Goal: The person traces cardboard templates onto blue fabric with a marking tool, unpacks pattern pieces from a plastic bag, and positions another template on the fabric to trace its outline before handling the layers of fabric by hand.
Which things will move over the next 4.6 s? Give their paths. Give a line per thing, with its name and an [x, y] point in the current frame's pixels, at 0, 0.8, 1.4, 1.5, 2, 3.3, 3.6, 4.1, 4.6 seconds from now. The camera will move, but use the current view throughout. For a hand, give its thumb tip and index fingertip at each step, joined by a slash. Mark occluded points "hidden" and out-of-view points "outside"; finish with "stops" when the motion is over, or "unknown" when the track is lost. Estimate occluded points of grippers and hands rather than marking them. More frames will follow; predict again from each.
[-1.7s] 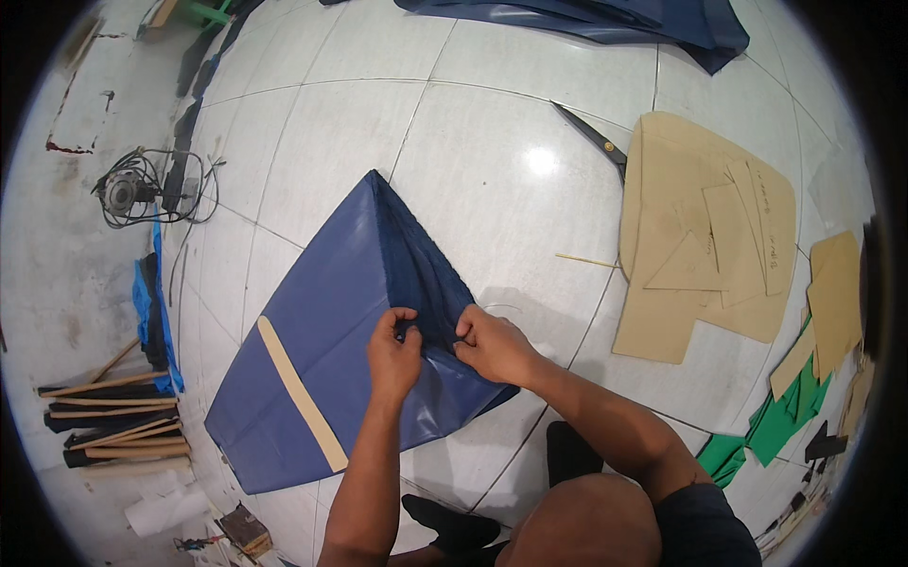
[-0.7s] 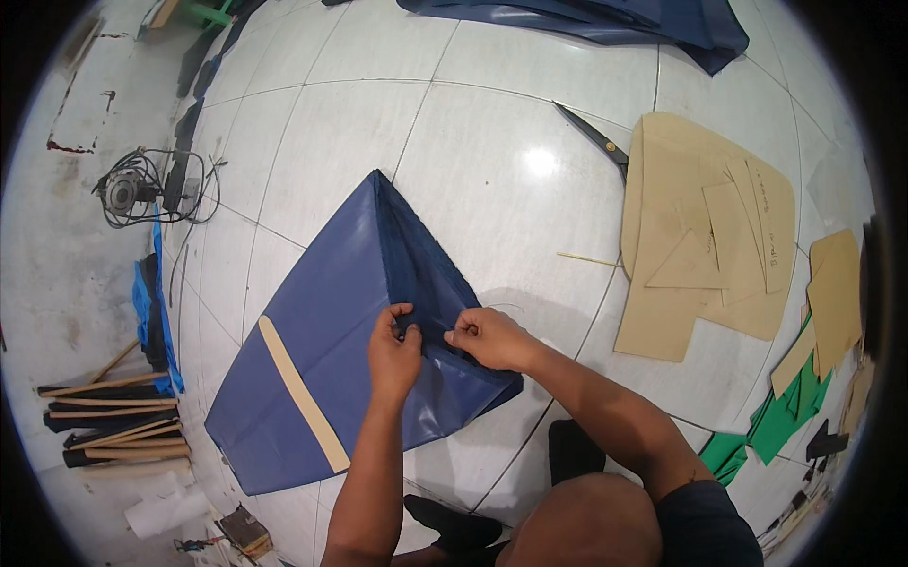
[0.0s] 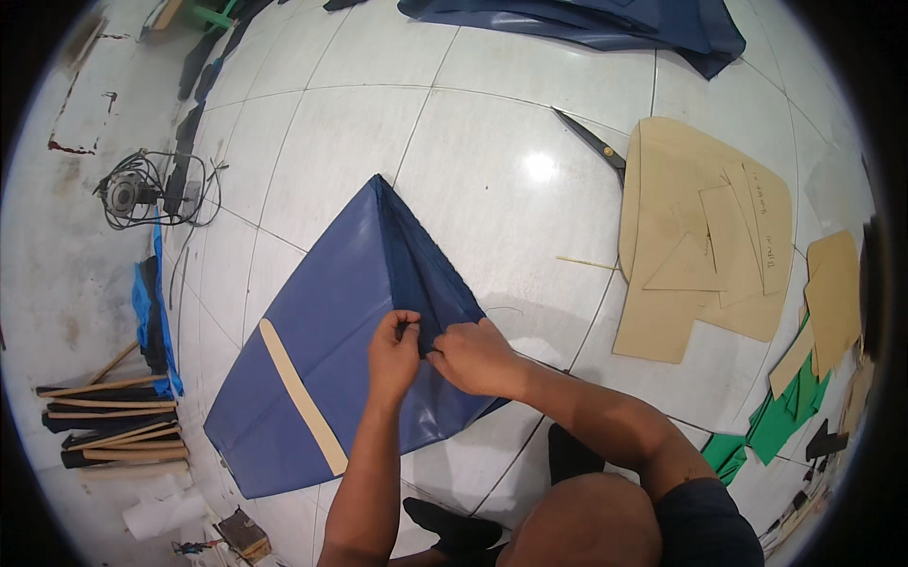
right hand: [429, 354]/[447, 350] [473, 329]/[487, 328] [430, 347]/[456, 355] [433, 341]/[458, 349] [433, 351]/[448, 343] [439, 343]/[459, 348] [472, 318]/[481, 315] [432, 353]/[460, 357] [434, 343]/[454, 345]

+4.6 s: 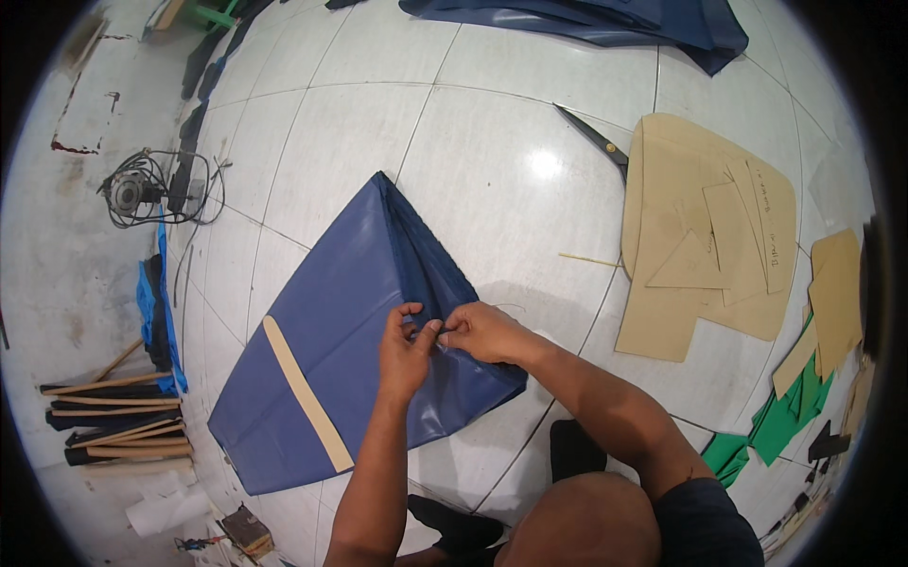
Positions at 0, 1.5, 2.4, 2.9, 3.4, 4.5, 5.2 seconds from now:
folded stack of blue fabric: [352, 347] [350, 347] [350, 345] [351, 346] [351, 346] [353, 348] [338, 368]
left hand: [433, 325]/[418, 309] [425, 317]/[425, 335] [423, 316]/[424, 337] [421, 314]/[426, 337] [424, 316]/[429, 334] [413, 329]/[418, 324] [336, 466]/[324, 452]
right hand: [437, 338]/[457, 340] [434, 344]/[461, 342] [436, 342]/[461, 348] [437, 343]/[452, 338] [457, 329]/[472, 331] [474, 335]/[489, 324] [498, 405]/[479, 366]

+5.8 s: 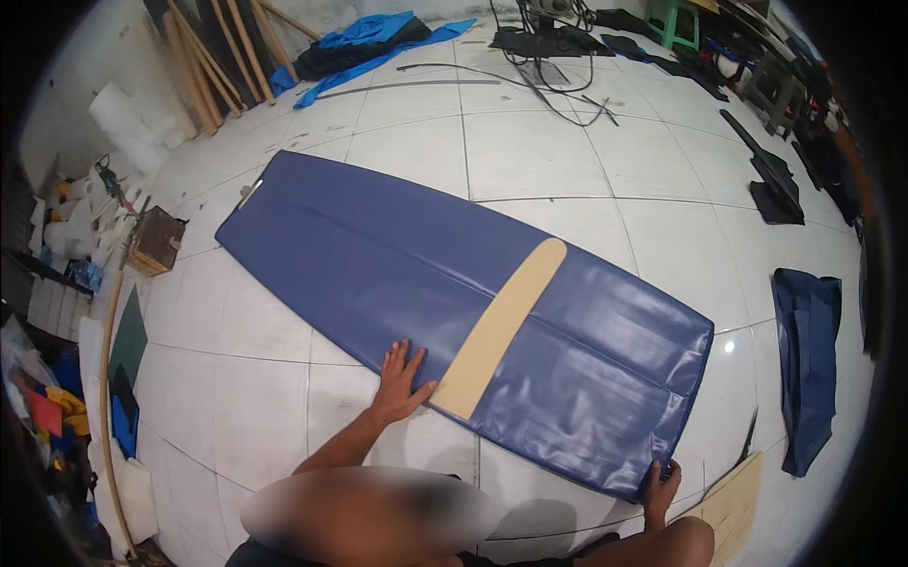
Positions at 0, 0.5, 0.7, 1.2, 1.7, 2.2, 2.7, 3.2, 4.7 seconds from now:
folded stack of blue fabric: [454, 312] [464, 310] [481, 317] [488, 312] [509, 317] stops
long curved cardboard template: [498, 326] [498, 322] [497, 321] [508, 317] [543, 324] stops
left hand: [433, 386]/[419, 350] [355, 337]/[361, 338] [352, 340]/[360, 342] [365, 353]/[370, 357] [400, 391]/[397, 401] [507, 421]/[515, 402] [503, 422]/[509, 402] stops
right hand: [657, 464]/[670, 462] [655, 456]/[657, 462] [655, 456]/[655, 463] [670, 434]/[677, 438] [691, 422]/[718, 408] [597, 475]/[616, 445] [596, 487]/[617, 459] [570, 519]/[589, 498] unknown

